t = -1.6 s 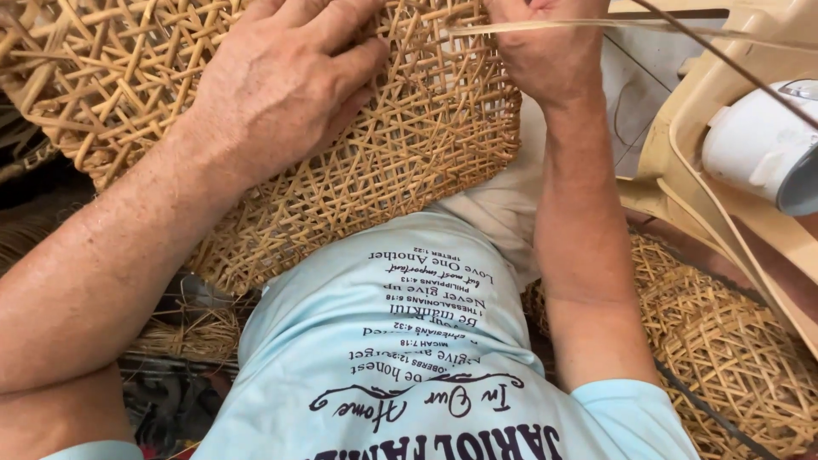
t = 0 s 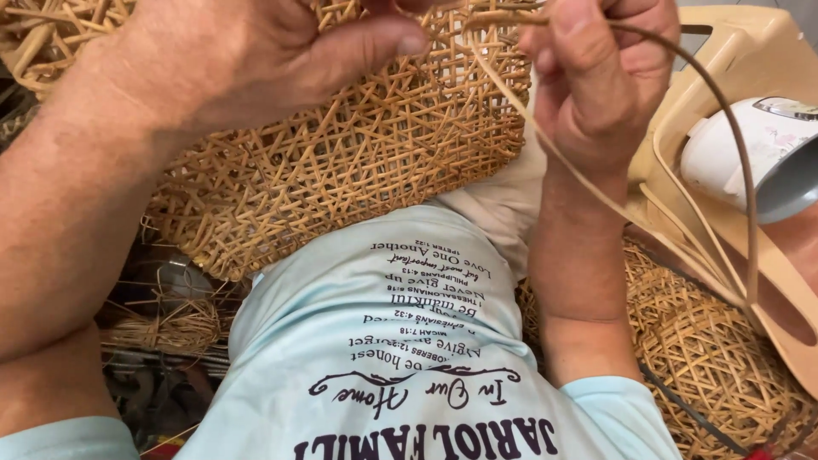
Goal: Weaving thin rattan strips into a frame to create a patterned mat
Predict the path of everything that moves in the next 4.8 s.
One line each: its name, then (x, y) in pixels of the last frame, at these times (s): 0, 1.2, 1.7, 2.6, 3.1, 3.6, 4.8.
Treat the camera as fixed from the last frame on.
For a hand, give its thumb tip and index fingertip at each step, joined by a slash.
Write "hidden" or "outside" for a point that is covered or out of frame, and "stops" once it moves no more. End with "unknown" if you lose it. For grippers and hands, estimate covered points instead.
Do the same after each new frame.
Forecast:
thin rattan strip: (735, 141) (502, 209) (495, 226) (540, 267) (582, 245) (555, 295) (620, 274)
left hand: (415, 43)/(419, 22) (368, 229)/(368, 214) (353, 213)/(347, 208) (314, 85)/(315, 41) unknown
right hand: (570, 9)/(566, 1) (407, 188)/(421, 189) (414, 194)/(408, 172) (475, 136)/(464, 121) (522, 76)/(516, 60) (492, 127)/(502, 103) (563, 93)/(569, 71)

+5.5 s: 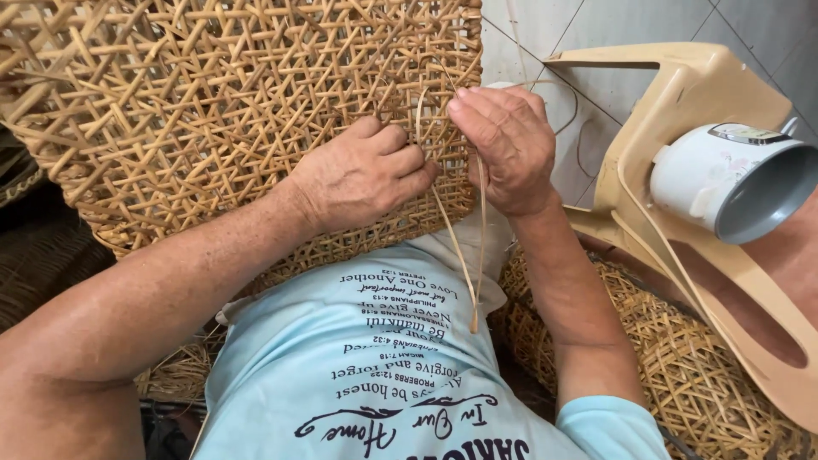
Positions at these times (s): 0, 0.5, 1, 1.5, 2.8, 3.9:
thin rattan strip: (479, 275) (477, 262) (471, 255) (468, 259) (465, 258) (501, 277)
woven rattan panel: (262, 115) (252, 118) (261, 128) (261, 132) stops
left hand: (417, 176)/(424, 167) (425, 179)/(423, 167) (431, 182)/(423, 164) (429, 182)/(426, 164) (430, 176)/(425, 162) (424, 185)/(441, 163)
right hand: (460, 119)/(442, 103) (448, 124)/(431, 112) (442, 139)/(425, 125) (436, 141)/(422, 129) (438, 139)/(426, 127) (449, 116)/(449, 106)

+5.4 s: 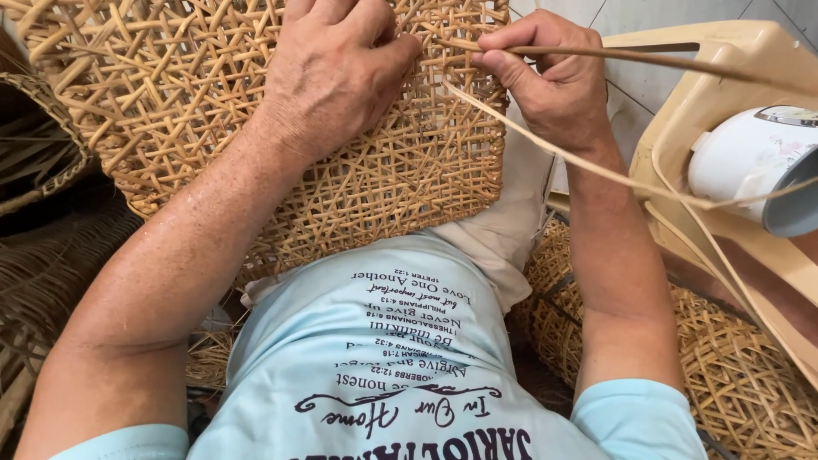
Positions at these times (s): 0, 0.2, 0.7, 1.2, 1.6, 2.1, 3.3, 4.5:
thin rattan strip: (703, 68) (702, 57) (703, 42) (696, 45) (658, 155) (659, 139) (569, 202) (455, 280)
left hand: (412, 60)/(406, 47) (410, 62)/(406, 49) (413, 59)/(400, 56) (411, 62)/(403, 50) (411, 59)/(413, 37) (411, 60)/(418, 36) (410, 62)/(402, 48) (413, 64)/(403, 50)
right hand: (481, 60)/(485, 48) (482, 58)/(489, 47) (476, 62)/(482, 52) (482, 59)/(485, 52) (482, 56)/(486, 52) (481, 53)/(481, 48) (483, 46)/(478, 45) (466, 67)/(460, 53)

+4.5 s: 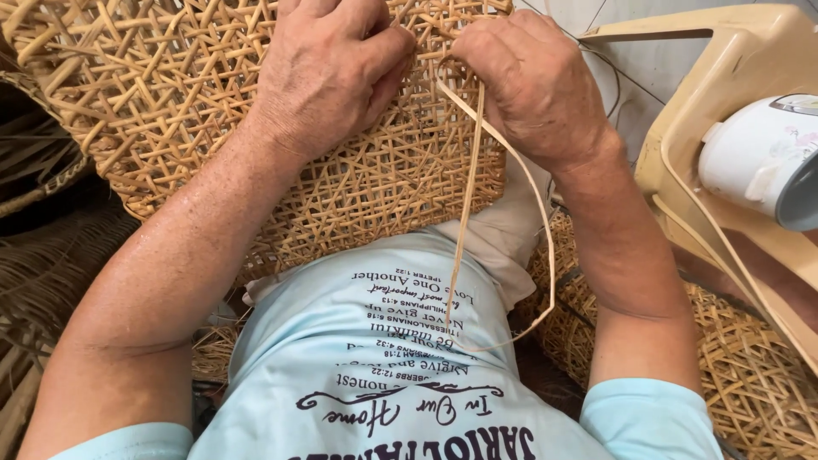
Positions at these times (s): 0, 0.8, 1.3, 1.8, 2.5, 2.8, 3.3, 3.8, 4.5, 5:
thin rattan strip: (454, 281) (444, 282) (459, 282) (523, 320) (555, 290) (638, 233) (659, 214) (654, 213) (693, 147) (698, 151)
left hand: (409, 61)/(398, 47) (406, 66)/(399, 52) (408, 61)/(400, 50) (408, 61)/(397, 51) (410, 58)/(403, 50) (409, 59)/(401, 48) (407, 61)/(409, 39) (413, 54)/(406, 48) (412, 50)/(398, 48) (412, 34)/(401, 29)
right hand: (463, 63)/(456, 49) (461, 57)/(453, 46) (468, 55)/(466, 51) (482, 50)/(475, 51) (484, 45)/(486, 43) (490, 39)/(484, 33) (494, 34)/(487, 28) (492, 38)/(485, 33) (484, 47)/(481, 40) (477, 44)/(473, 41)

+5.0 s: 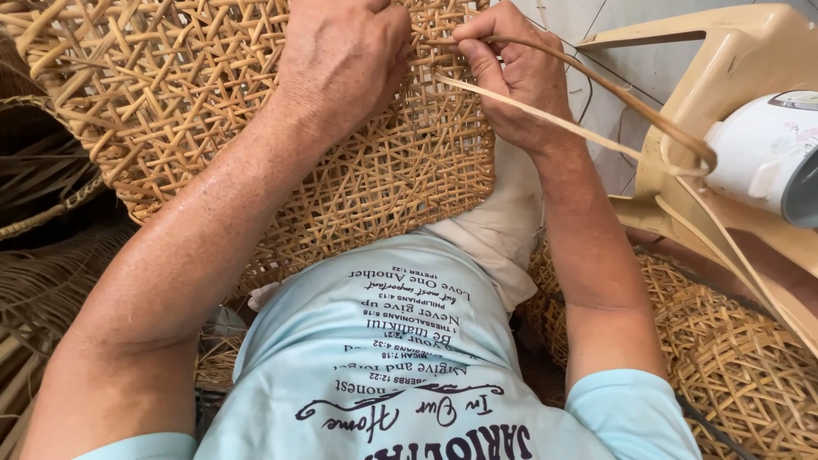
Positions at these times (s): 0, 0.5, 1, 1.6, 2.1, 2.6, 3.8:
thin rattan strip: (690, 141) (666, 125) (634, 62) (583, 110) (429, 53) (377, 34) (373, 31)
woven rattan panel: (345, 166) (343, 163) (311, 137) (320, 144) (272, 127) (321, 148) (323, 121)
left hand: (401, 38)/(390, 34) (368, 11)/(371, 4) (256, 37)/(225, 11) (378, 23)/(353, 30) unknown
right hand: (465, 45)/(460, 41) (452, 44)/(452, 36) (448, 51)/(447, 39) (388, 76)/(434, 21) (430, 60)/(425, 55) (431, 55)/(430, 37) (473, 46)/(485, 22)

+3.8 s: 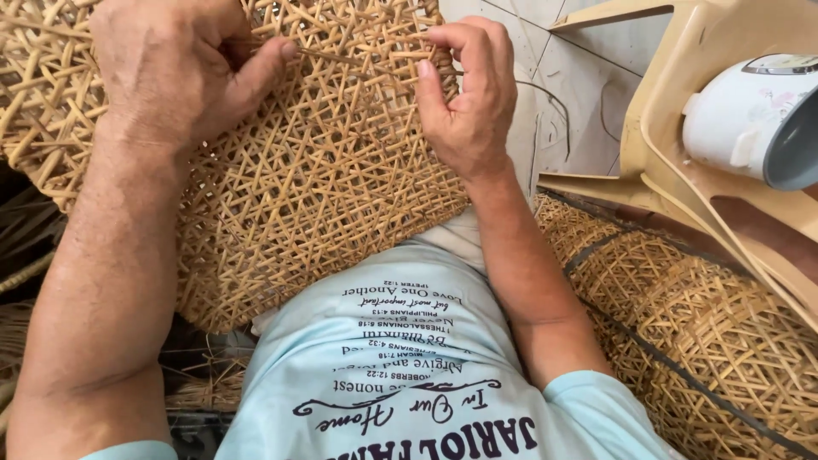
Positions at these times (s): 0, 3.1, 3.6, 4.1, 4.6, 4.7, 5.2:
thin rattan strip: (332, 56) (392, 89) (520, 189) (553, 162) (576, 167) (586, 166) (625, 97)
woven rattan panel: (294, 147) (266, 192) (266, 192) (266, 192) (266, 192) (266, 192) (199, 159)
right hand: (427, 59)/(433, 36) (390, 128)/(329, 25) (383, 87)/(371, 59) (357, 71)/(347, 54) (403, 14)/outside (411, 15)/(389, 6) (377, 31)/(370, 53)

